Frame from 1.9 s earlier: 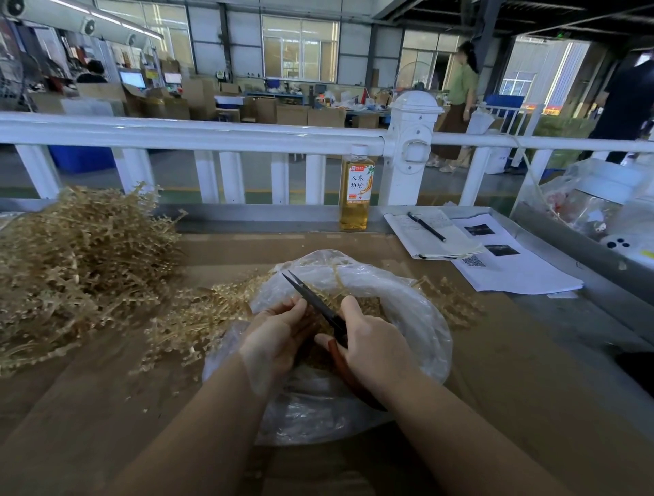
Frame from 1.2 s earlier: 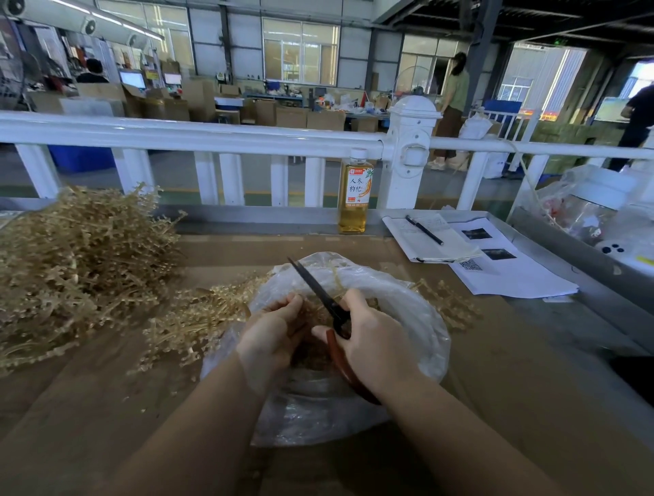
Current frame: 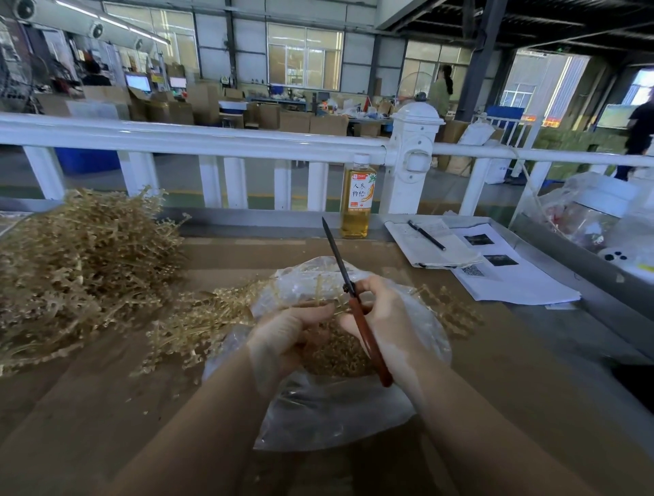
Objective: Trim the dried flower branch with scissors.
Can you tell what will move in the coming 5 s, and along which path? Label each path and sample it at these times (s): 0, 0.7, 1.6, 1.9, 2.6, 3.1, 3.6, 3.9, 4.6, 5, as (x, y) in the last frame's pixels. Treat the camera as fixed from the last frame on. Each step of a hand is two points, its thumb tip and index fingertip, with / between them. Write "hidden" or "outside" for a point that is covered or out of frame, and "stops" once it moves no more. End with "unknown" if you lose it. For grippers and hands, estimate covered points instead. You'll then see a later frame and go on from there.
red-handled scissors: (353, 296) (354, 298) (360, 293) (363, 291) (348, 296) (354, 310) (360, 328) (361, 329) (363, 321) (360, 323)
dried flower branch: (322, 304) (323, 307) (326, 302) (327, 301) (322, 305) (309, 307) (294, 304) (292, 299) (287, 292) (285, 290)
left hand: (338, 314)/(335, 312) (333, 319)/(329, 317) (311, 317)/(316, 297) (320, 297)/(294, 282) (337, 310)/(336, 308) (318, 309)/(314, 313) (306, 302)/(303, 305) (299, 298)/(299, 297) (296, 289)/(296, 290) (290, 285)/(292, 286)
right hand: (338, 317)/(343, 294) (337, 311)/(345, 293) (343, 303)/(352, 286) (345, 306)/(354, 286) (331, 302)/(339, 286) (325, 312)/(347, 305) (332, 334)/(351, 321) (334, 335)/(351, 323) (333, 320)/(351, 318) (331, 324)/(352, 324)

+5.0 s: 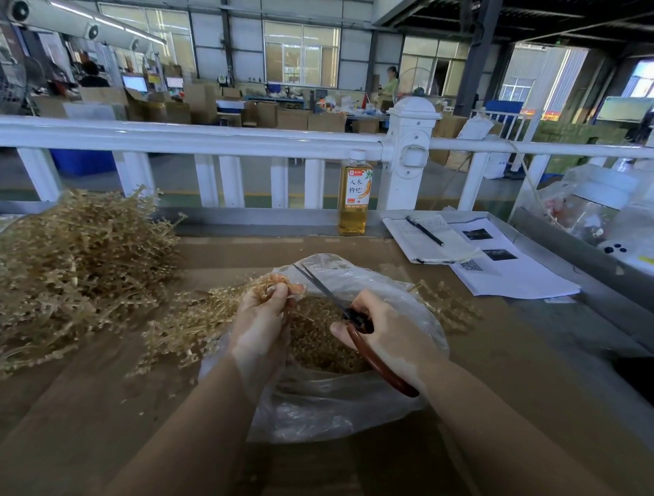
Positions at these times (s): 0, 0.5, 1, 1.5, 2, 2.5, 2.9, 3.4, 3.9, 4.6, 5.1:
red-handled scissors: (357, 319) (350, 294) (347, 297) (344, 326) (345, 328) (348, 329) stops
dried flower branch: (281, 287) (308, 298) (312, 297) (281, 298) (285, 301) (288, 301) (288, 301) (294, 308) stops
left hand: (286, 283)/(288, 283) (316, 298)/(317, 297) (327, 302)/(320, 297) (295, 296)/(288, 293) (303, 305)/(299, 298) (308, 305)/(302, 301) (302, 304)/(299, 302) (305, 314)/(309, 311) (302, 317)/(312, 317) (304, 312)/(306, 312) (310, 310)/(310, 308)
right hand: (327, 321)/(348, 320) (329, 313)/(337, 289) (326, 311)/(334, 293) (317, 336)/(337, 318) (320, 336)/(340, 324) (321, 340)/(345, 328) (321, 341)/(343, 329) (321, 345)/(343, 329) stops

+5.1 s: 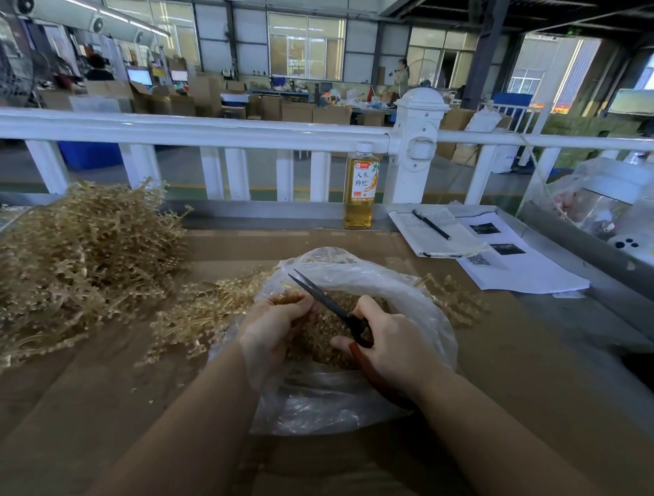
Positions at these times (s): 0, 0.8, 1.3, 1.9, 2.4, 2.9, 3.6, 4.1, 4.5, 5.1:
red-handled scissors: (356, 326) (357, 328) (360, 328) (359, 324) (357, 325) (355, 323) (357, 323) (365, 291) (375, 278) (348, 316)
dried flower branch: (299, 298) (292, 297) (296, 299) (303, 302) (303, 299) (305, 299) (309, 299) (334, 294) (333, 290) (297, 282)
left hand: (317, 302)/(317, 300) (303, 297)/(304, 300) (313, 303)/(314, 303) (323, 309)/(326, 305) (318, 305)/(323, 312) (322, 303)/(326, 309) (325, 300)/(324, 308) (334, 292)/(324, 281) (335, 328)/(323, 308) (309, 304)/(295, 296)
right hand: (329, 339)/(352, 325) (330, 349)/(351, 327) (332, 344)/(351, 323) (330, 335)/(350, 323) (328, 335)/(348, 321) (327, 335)/(349, 320) (330, 334)/(355, 320) (343, 309)/(353, 286) (353, 286)/(367, 270) (319, 327)/(340, 312)

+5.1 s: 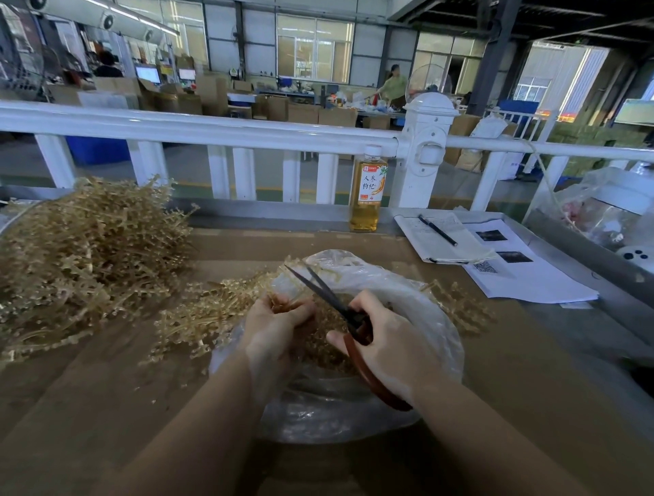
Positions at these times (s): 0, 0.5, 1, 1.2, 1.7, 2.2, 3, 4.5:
left hand: (314, 307)/(300, 298) (304, 300)/(283, 297) (312, 306)/(292, 301) (314, 306)/(292, 301) (315, 306)/(302, 291) (315, 307)/(302, 290) (306, 297)/(298, 303) (314, 298)/(312, 301)
right hand: (325, 331)/(347, 316) (327, 345)/(348, 321) (325, 345)/(346, 322) (326, 343)/(350, 324) (329, 344)/(354, 327) (330, 344)/(355, 326) (326, 345)/(348, 322) (322, 332)/(345, 320)

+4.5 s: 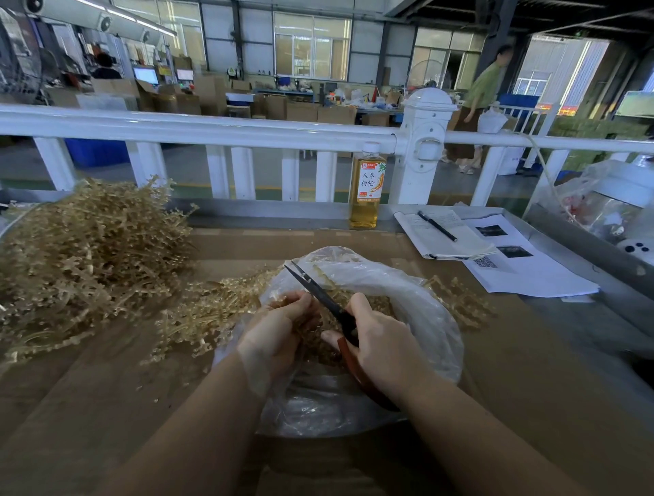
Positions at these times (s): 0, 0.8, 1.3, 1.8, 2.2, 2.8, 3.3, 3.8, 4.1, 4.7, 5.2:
red-handled scissors: (347, 322) (347, 324) (349, 325) (351, 325) (350, 322) (352, 319) (352, 322) (352, 323) (353, 321) (356, 320) (360, 317)
dried flower branch: (310, 291) (311, 291) (312, 291) (313, 291) (315, 293) (319, 299) (315, 297) (313, 295) (320, 295) (319, 280) (318, 273)
left hand: (314, 295)/(312, 298) (316, 297)/(318, 298) (318, 298)/(319, 300) (318, 300)/(320, 300) (323, 302)/(325, 305) (316, 317)/(333, 306) (315, 309)/(304, 304) (308, 305)/(296, 297) (317, 315)/(319, 298) (315, 300)/(305, 279) (312, 292)/(290, 271)

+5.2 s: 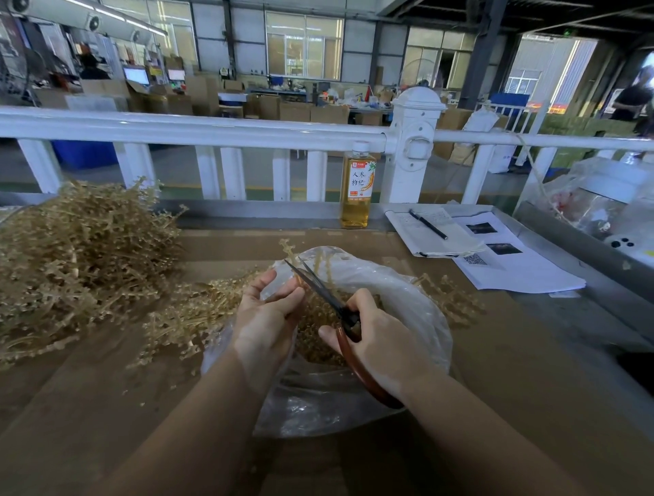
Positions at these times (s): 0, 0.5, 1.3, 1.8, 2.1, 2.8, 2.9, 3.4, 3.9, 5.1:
dried flower branch: (307, 273) (302, 282) (304, 284) (305, 285) (307, 287) (307, 288) (308, 287) (306, 290) (310, 289) (313, 288)
left hand: (301, 293)/(278, 272) (296, 295)/(273, 275) (302, 300)/(279, 278) (302, 300)/(286, 283) (307, 304)/(302, 288) (309, 306)/(301, 293) (310, 307)/(302, 293) (311, 312)/(303, 291) (305, 292)/(303, 292) (308, 299)/(304, 301)
right hand: (318, 323)/(342, 310) (313, 335)/(338, 311) (315, 335)/(342, 318) (317, 335)/(344, 320) (315, 338)/(344, 322) (318, 332)/(343, 318) (319, 333)/(345, 318) (327, 320)/(351, 311) (325, 325)/(350, 312) (316, 328)/(338, 313)

